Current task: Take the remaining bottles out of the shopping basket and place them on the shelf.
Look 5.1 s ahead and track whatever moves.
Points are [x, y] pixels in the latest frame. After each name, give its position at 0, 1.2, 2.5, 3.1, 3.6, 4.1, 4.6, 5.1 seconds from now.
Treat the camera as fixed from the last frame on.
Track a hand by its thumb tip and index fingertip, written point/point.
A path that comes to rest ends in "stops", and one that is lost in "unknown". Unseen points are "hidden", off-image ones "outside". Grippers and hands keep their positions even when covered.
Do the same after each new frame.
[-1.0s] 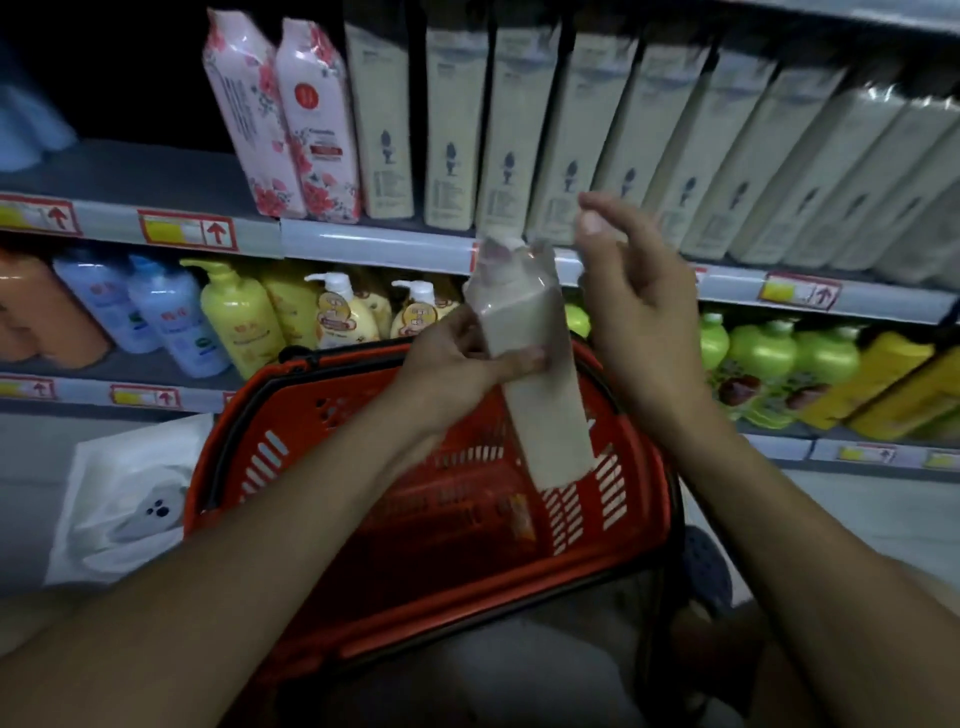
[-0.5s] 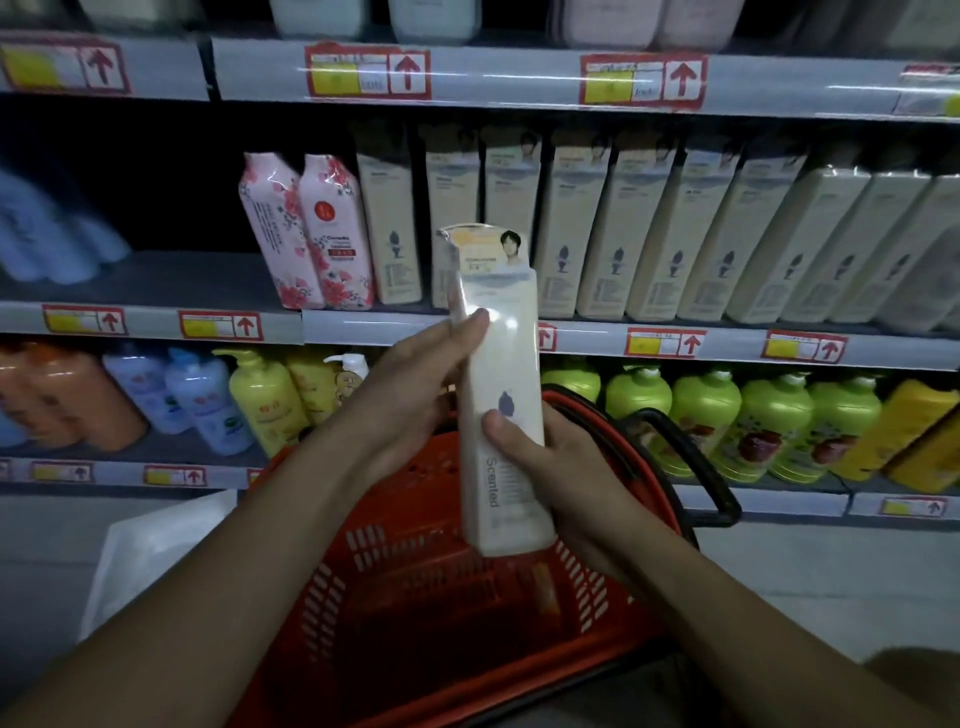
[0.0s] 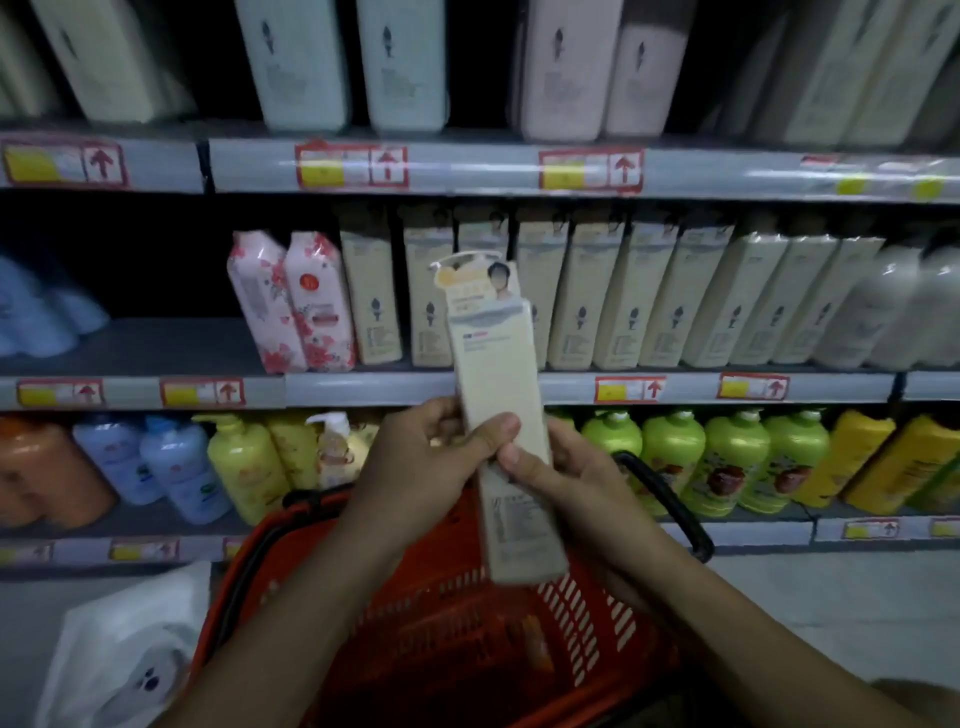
tall cream bottle with plastic-wrapped top: [502, 420] outside outside outside stops
left hand: [516, 417]/[499, 405] outside outside outside [540, 37]/outside outside outside outside
right hand: [499, 456]/[500, 418] outside outside outside outside outside outside [73, 43]/[109, 36]

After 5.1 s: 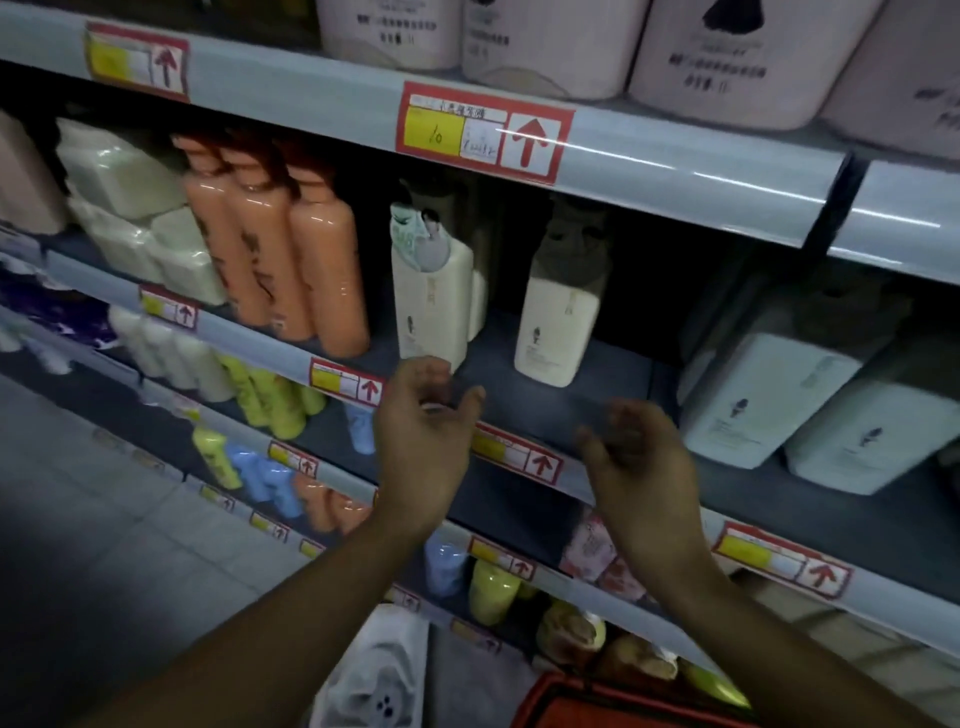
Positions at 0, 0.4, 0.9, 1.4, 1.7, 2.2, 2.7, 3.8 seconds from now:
left hand: [480, 390]/[453, 373] [455, 336]/[383, 283] [460, 336]/[421, 299] [464, 336]/[423, 299] [474, 365]/[419, 335] [803, 446]/[699, 353] [797, 440]/[726, 377] outside
right hand: [580, 433]/[600, 412] [548, 328]/[593, 313] [556, 333]/[586, 314] [547, 327]/[578, 306] [622, 370]/[654, 353] [828, 438]/outside [827, 447]/[916, 465] outside

